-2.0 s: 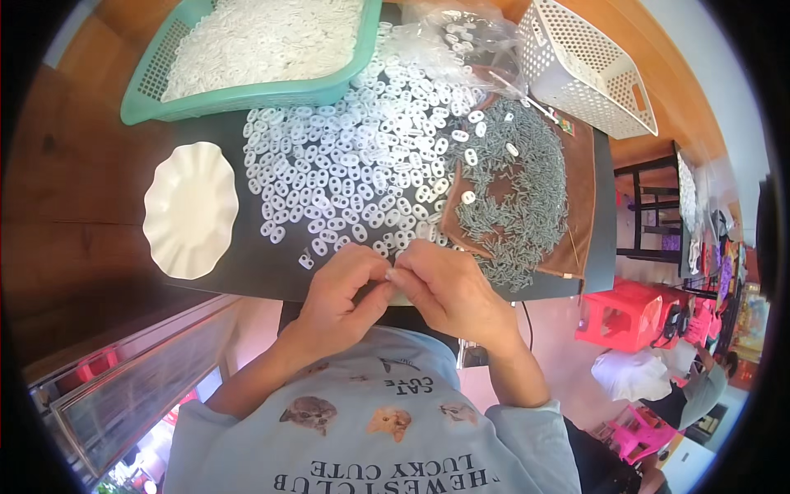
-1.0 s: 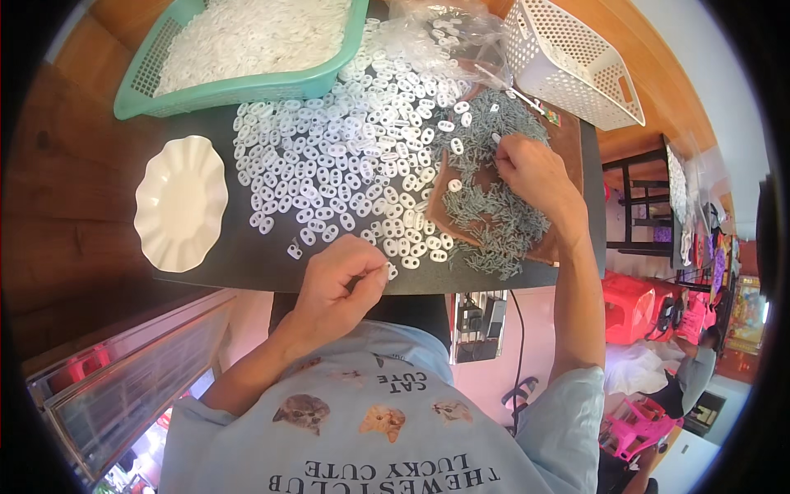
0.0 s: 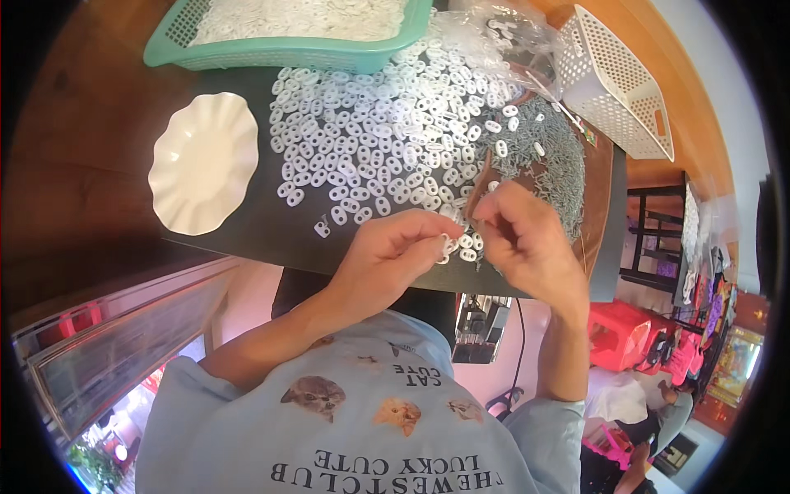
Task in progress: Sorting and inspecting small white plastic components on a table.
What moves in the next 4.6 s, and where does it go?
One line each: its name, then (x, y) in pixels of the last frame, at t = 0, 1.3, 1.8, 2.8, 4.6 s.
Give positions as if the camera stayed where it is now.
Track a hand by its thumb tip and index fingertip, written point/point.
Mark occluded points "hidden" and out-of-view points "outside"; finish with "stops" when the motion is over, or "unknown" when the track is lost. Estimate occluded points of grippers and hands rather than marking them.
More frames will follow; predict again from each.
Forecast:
white oval two-hole plastic piece: (447, 245) (442, 226) (444, 230) (437, 237) (403, 217)
small gray pin: (469, 224) (439, 213) (445, 212) (439, 226) hidden
left hand: (436, 247)/(456, 243) (437, 230)/(449, 233) (441, 226)/(437, 244) (430, 232)/(431, 247) (391, 220)/(392, 221)
right hand: (496, 226)/(491, 219) (440, 206)/(455, 226) (455, 203)/(458, 228) (452, 219)/(447, 233) (464, 148)/(451, 122)

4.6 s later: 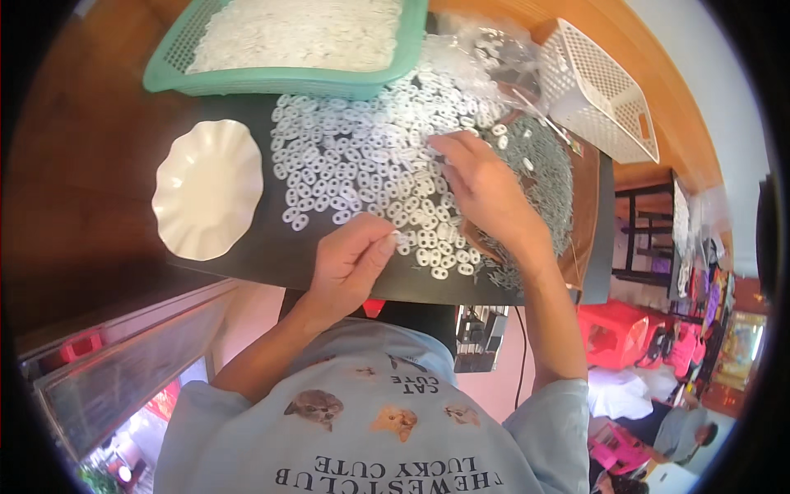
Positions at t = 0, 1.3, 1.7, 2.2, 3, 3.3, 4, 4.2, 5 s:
white oval two-hole plastic piece: (399, 237) (386, 244) (385, 240) (385, 240) (384, 241) (380, 241) (358, 225) (385, 239) (407, 261)
white oval two-hole plastic piece: hidden hidden hidden hidden hidden hidden (388, 226) (412, 230) (425, 251)
left hand: (388, 242)/(388, 242) (376, 248)/(385, 253) (376, 246)/(387, 250) (376, 247)/(386, 247) (373, 247)/(387, 247) (371, 245)/(384, 245) (337, 223)/(364, 227) (361, 234)/(385, 237) (397, 263)/(400, 273)
right hand: (452, 167)/(438, 144) (449, 179)/(442, 167) (441, 181)/(436, 170) (445, 176)/(439, 168) (433, 178)/(435, 167) (419, 180)/(428, 171) (395, 242)/(381, 220) (415, 228)/(405, 232) (425, 245)/(432, 256)

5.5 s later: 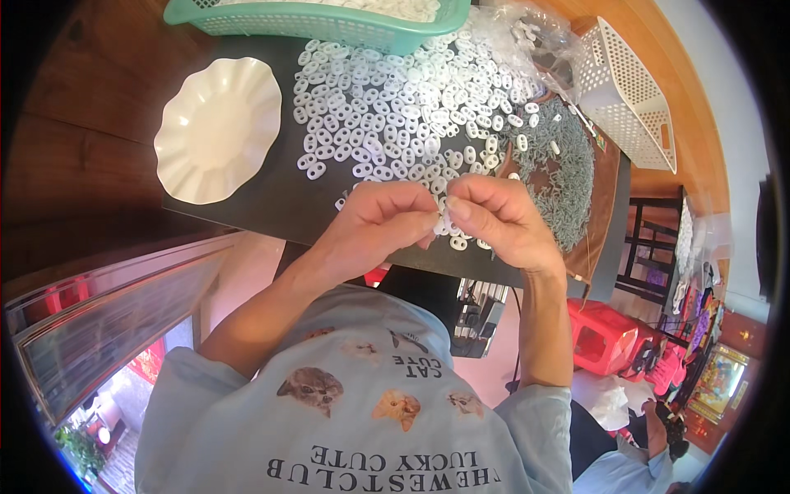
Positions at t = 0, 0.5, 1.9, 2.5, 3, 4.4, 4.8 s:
white oval two-hole plastic piece: (441, 221) (444, 222) (454, 213) (457, 222) (450, 223) (592, 144) hidden
white oval two-hole plastic piece: (448, 214) (448, 218) (458, 213) (459, 223) (452, 224) (593, 144) hidden
left hand: (431, 219)/(434, 233) (437, 218)/(437, 233) (448, 204)/(447, 210) (448, 213)/(447, 222) (446, 212)/(445, 225) (448, 210)/(447, 219) (428, 220)/(417, 225)
right hand: (450, 208)/(453, 221) (450, 207)/(459, 226) (454, 228)/(462, 203) (455, 234)/(461, 210) (441, 233)/(461, 215) (596, 153)/(589, 164) (523, 137)/(519, 133)

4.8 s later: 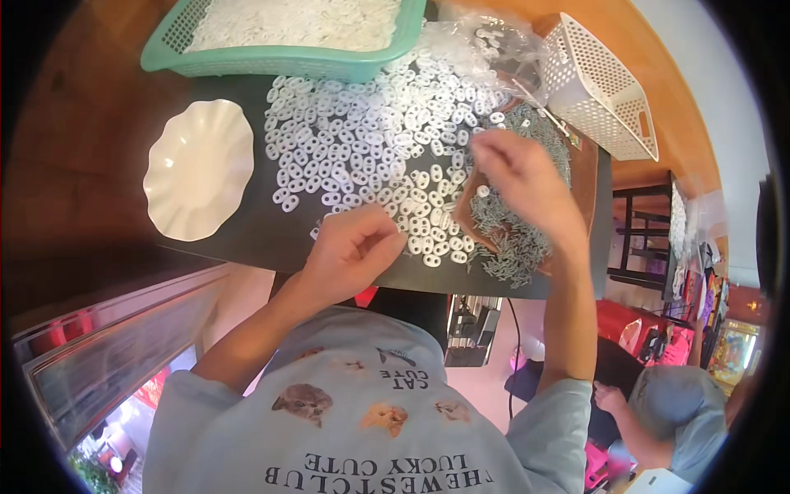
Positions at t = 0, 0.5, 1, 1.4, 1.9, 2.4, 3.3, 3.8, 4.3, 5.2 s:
white oval two-hole plastic piece: hidden (419, 150) (416, 170) (408, 216) (409, 240) (417, 225) (401, 221) (423, 221) (413, 224) (420, 226)
left hand: (397, 242)/(388, 247) (394, 249)/(388, 247) (395, 225)/(393, 227) (400, 222)/(397, 230) (405, 232)/(399, 250) (409, 228)/(410, 228) (397, 222)/(398, 223) (410, 213)/(425, 210) (403, 214)/(416, 210) (411, 223)/(416, 228)
right hand: (486, 150)/(483, 147) (430, 158)/(426, 146) (416, 173)/(423, 175) (412, 211)/(412, 220) (416, 231)/(415, 237) (458, 218)/(458, 221) (539, 173)/(543, 170) (444, 216)/(446, 209) (439, 217)/(439, 213) (431, 222)/(438, 232)

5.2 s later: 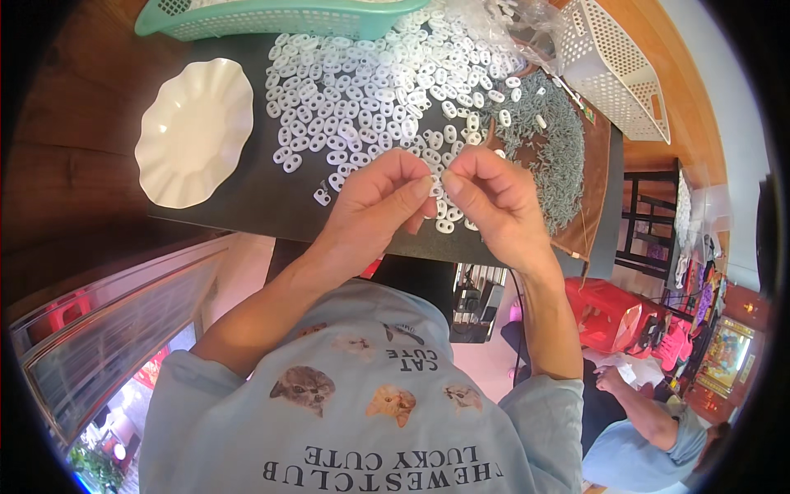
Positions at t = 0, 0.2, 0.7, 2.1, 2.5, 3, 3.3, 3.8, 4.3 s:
white oval two-hole plastic piece: (436, 185) (434, 185) (434, 187) (433, 190) (434, 190) (415, 179) (417, 178) (425, 184) (427, 184)
white oval two-hole plastic piece: hidden hidden hidden hidden hidden (451, 93) (448, 95) (448, 177) (445, 181)
left hand: (426, 182)/(430, 188) (424, 180)/(429, 189) (424, 185)/(429, 191) (420, 182)/(427, 190) (421, 185)/(427, 193) (405, 175)/(410, 185) (404, 175)/(410, 184) (413, 178)/(419, 184) (417, 179)/(423, 188)
right hand: (447, 182)/(454, 194) (445, 185)/(450, 198) (445, 187)/(449, 194) (451, 178)/(446, 192) (447, 176)/(444, 189) (453, 105)/(466, 105) (448, 105)/(465, 106) (450, 170)/(457, 183) (447, 176)/(453, 186)

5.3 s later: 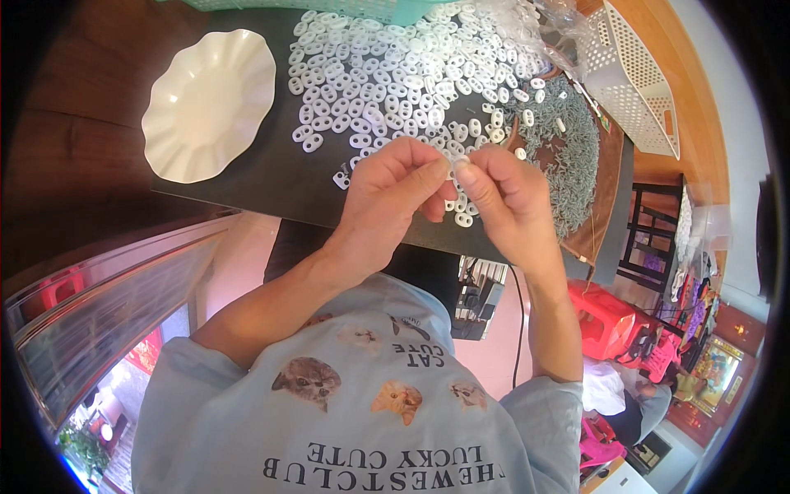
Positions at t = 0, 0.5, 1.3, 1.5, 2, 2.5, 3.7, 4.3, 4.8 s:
white oval two-hole plastic piece: (452, 170) (457, 175) (462, 195) (464, 197) (461, 198) hidden hidden (476, 205) (591, 128)
white oval two-hole plastic piece: (460, 165) (463, 173) (466, 195) (468, 197) (464, 199) hidden hidden (479, 206) (593, 128)
left hand: (442, 163)/(447, 173) (436, 167)/(447, 175) (456, 183)/(457, 198) (456, 184)/(458, 200) (453, 184)/(457, 199) (455, 199)/(448, 220) (456, 214)/(445, 230) (468, 200)/(468, 211) (462, 204)/(464, 206)
right hand: (463, 168)/(468, 176) (449, 193)/(466, 171) (464, 213)/(471, 183) (466, 213)/(471, 186) (458, 209)/(469, 183) (453, 220)/(473, 207) (455, 232)/(471, 221) (490, 201)/(483, 210) (605, 132)/(591, 146)

